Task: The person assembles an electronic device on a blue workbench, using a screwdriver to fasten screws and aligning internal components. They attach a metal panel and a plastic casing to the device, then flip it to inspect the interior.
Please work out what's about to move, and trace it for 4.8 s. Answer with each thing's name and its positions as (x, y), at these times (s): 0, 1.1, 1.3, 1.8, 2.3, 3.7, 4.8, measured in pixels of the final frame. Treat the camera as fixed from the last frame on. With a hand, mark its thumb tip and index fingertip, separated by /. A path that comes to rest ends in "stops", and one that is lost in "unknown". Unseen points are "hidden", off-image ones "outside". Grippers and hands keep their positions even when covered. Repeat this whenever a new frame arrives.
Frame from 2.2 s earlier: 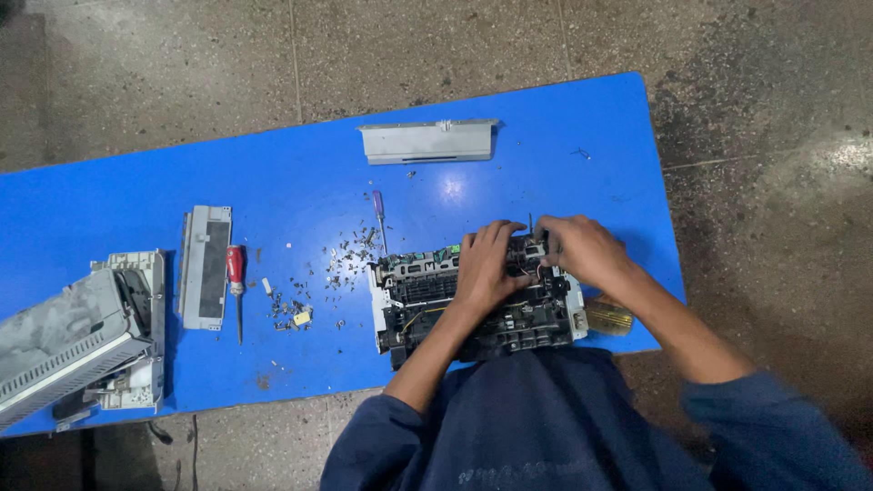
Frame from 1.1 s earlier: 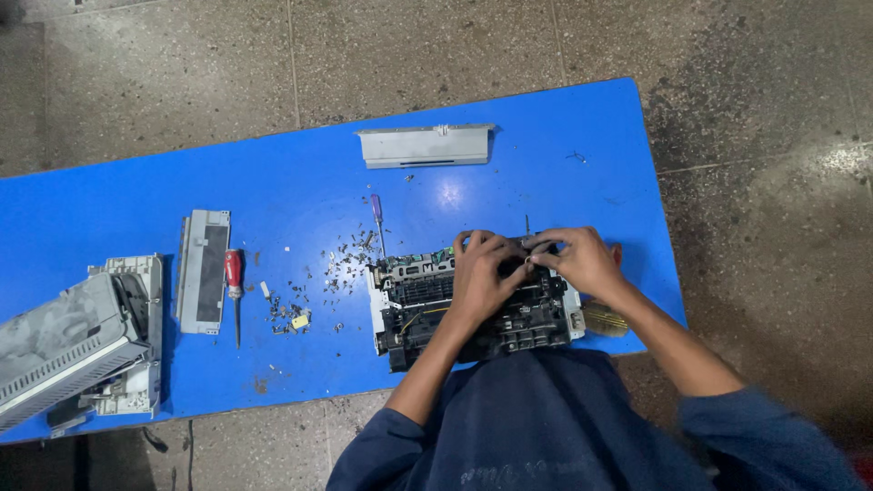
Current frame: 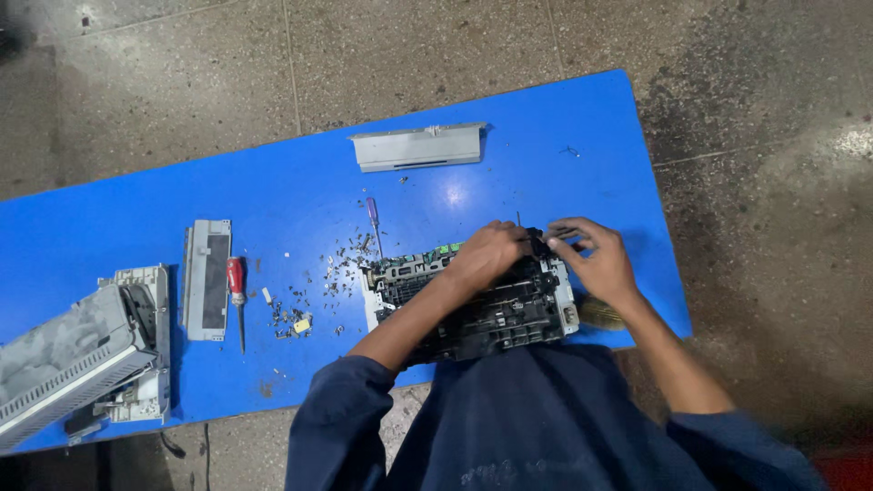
left hand: (512, 256)/(529, 250) (519, 264)/(518, 260) (524, 261)/(533, 253) (523, 259)/(533, 254) (527, 265)/(530, 261) (527, 261)/(531, 258) (523, 286)/(525, 255)
right hand: (551, 241)/(550, 226) (538, 277)/(549, 256) (538, 276)/(550, 254) (538, 274)/(548, 252) (535, 268)/(548, 244) (545, 268)/(560, 240) (542, 272)/(561, 241)

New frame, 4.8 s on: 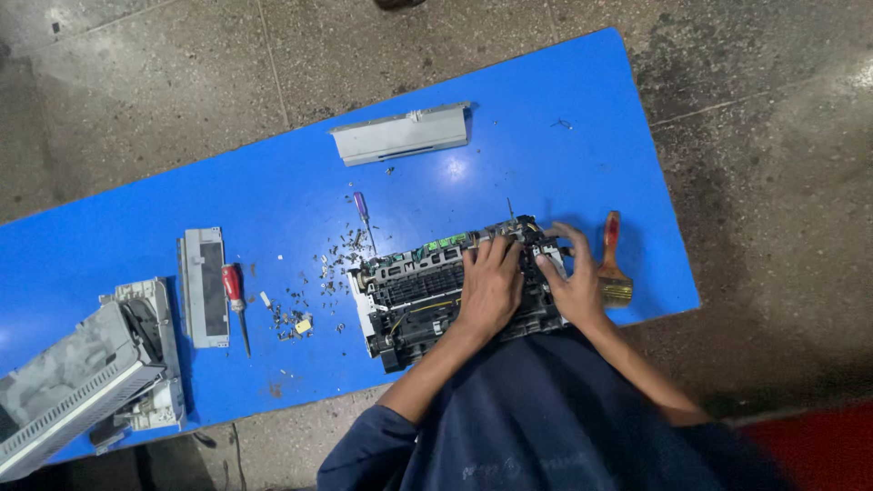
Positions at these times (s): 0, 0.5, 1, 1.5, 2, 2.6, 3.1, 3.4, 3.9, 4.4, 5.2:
left hand: (519, 273)/(519, 241) (517, 259)/(517, 244) (508, 267)/(510, 242) (500, 282)/(506, 251) (514, 252)/(511, 247) (516, 247)/(514, 242) (518, 261)/(520, 252) (515, 263)/(517, 256) (517, 262)/(515, 259) (519, 271)/(521, 260) (512, 289)/(516, 271)
right hand: (538, 256)/(557, 222) (534, 260)/(550, 227) (530, 266)/(543, 232) (524, 262)/(538, 232) (533, 256)/(548, 224) (535, 259)/(549, 225) (533, 268)/(533, 249) (536, 265)/(531, 242) (539, 270)/(536, 247) (541, 270)/(542, 250) (540, 277)/(534, 263)

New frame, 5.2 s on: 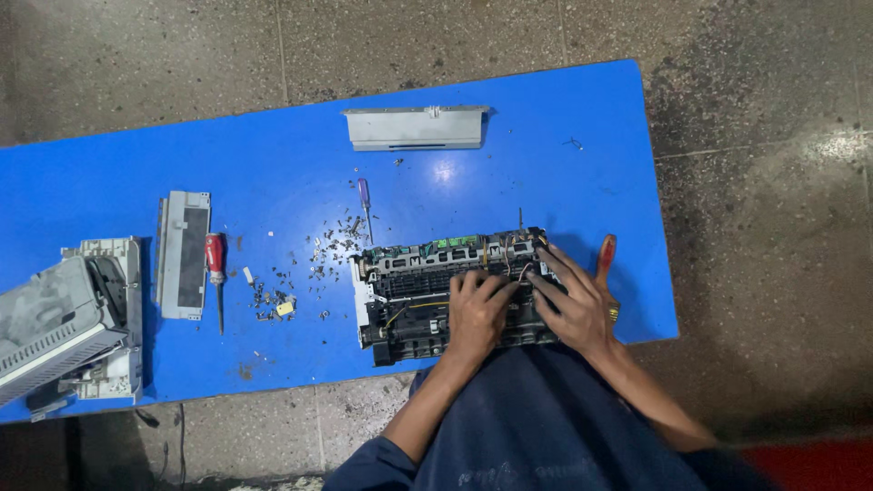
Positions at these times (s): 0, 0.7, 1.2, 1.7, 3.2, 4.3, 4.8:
red-handled screwdriver: (217, 271) (217, 271) (217, 271) (217, 271) (217, 271) (221, 212) (227, 236)
left hand: (509, 300)/(515, 283) (519, 287)/(513, 276) (505, 280)/(500, 271) (466, 286)/(456, 264) (322, 264)/(322, 264) (262, 294)/(254, 288) (278, 295)/(267, 289)
right hand: (536, 292)/(532, 277) (536, 295)/(529, 271) (540, 301)/(526, 277) (570, 273)/(605, 228) (361, 202)/(366, 170) (246, 212)/(234, 186) (248, 238)/(234, 212)

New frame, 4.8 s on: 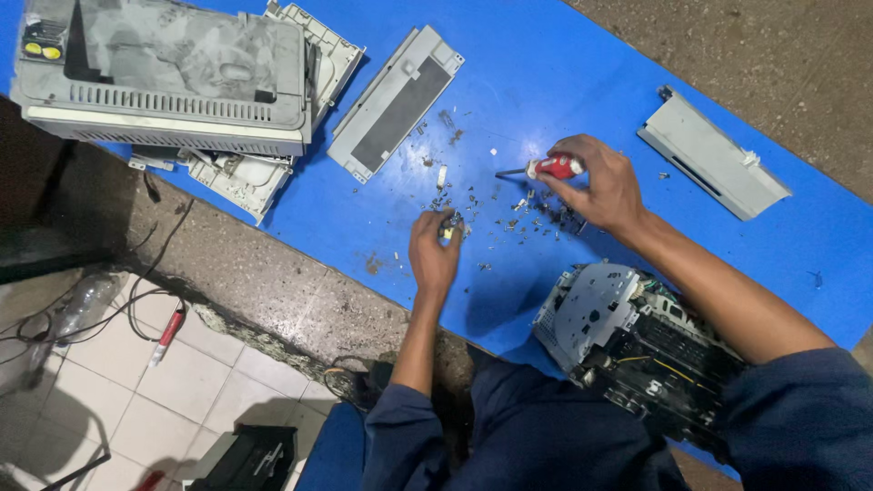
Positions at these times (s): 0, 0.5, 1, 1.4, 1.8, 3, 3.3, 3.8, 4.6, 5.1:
red-handled screwdriver: (542, 169) (615, 177) (625, 186) stops
left hand: (460, 227)/(452, 213) (525, 263)/(519, 236) (555, 259)/(558, 227) (555, 252)/(554, 233) (563, 257)/(577, 232) (540, 218)/(537, 212) (535, 221)/(530, 207) (517, 223)/(509, 207) (517, 244)/(501, 225) (526, 263)/(510, 241)
right hand: (537, 177)/(559, 144) (615, 182)/(634, 155) (628, 199)/(635, 182) (633, 192)/(643, 175) (643, 188)/(662, 169) (637, 191)/(660, 163) (636, 192)/(658, 164) (637, 192)/(657, 163) (636, 195)/(656, 164) (632, 195)/(651, 168)

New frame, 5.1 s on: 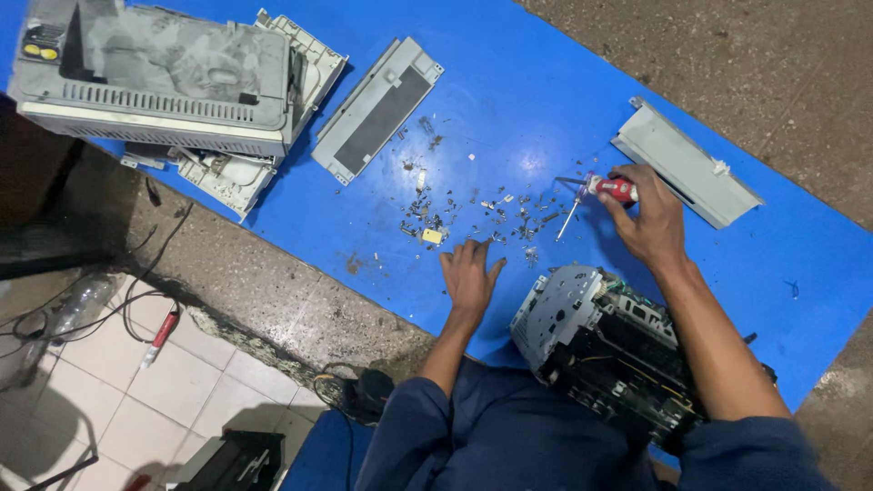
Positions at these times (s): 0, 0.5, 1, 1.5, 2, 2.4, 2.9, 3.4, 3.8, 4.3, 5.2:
small screw: hidden hidden hidden hidden hidden hidden hidden hidden (398, 234) (421, 281) (474, 289)
left hand: (503, 263)/(488, 241) (464, 255)/(440, 236) (448, 246)/(425, 228) (425, 248)/(393, 224) (424, 242)/(408, 236) (407, 245)/(410, 236) (409, 229)/(397, 207) (421, 232)/(414, 219) (402, 238)/(398, 222) (427, 287)/(420, 271) (477, 291)/(476, 286)
right hand: (600, 197)/(617, 171) (599, 202)/(613, 181) (603, 202)/(617, 181) (604, 202)/(619, 184) (604, 202)/(619, 184) (605, 200)/(620, 184) (605, 199)/(620, 182) (606, 199)/(621, 184) (606, 197)/(622, 184) (611, 195)/(628, 182) (618, 195)/(639, 182)

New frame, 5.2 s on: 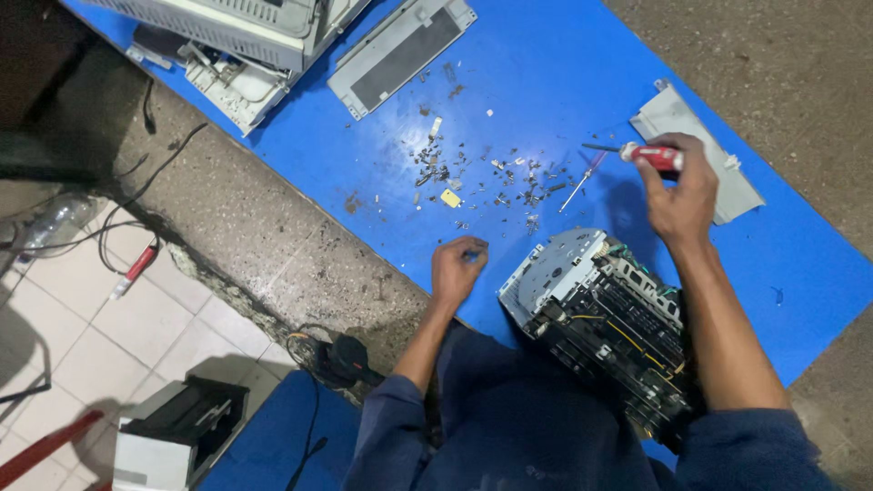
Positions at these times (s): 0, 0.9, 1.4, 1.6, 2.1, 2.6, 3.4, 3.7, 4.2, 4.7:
red-handled screwdriver: (638, 154) outside outside outside outside outside outside outside outside outside
small screw: (482, 251) (704, 429) (703, 430) (703, 429) (711, 408) (712, 388) (705, 397) (717, 403) hidden hidden
left hand: (484, 253)/(484, 249) (707, 419)/(703, 423) (709, 422)/(703, 421) (711, 419)/(705, 421) (713, 398)/(715, 402) (712, 381)/(713, 383) (709, 385)/(709, 391) (718, 396)/(720, 399) (790, 433)/(815, 402) (761, 410)/(786, 386)
right hand: (640, 160)/(662, 148) outside outside outside outside outside outside outside outside outside

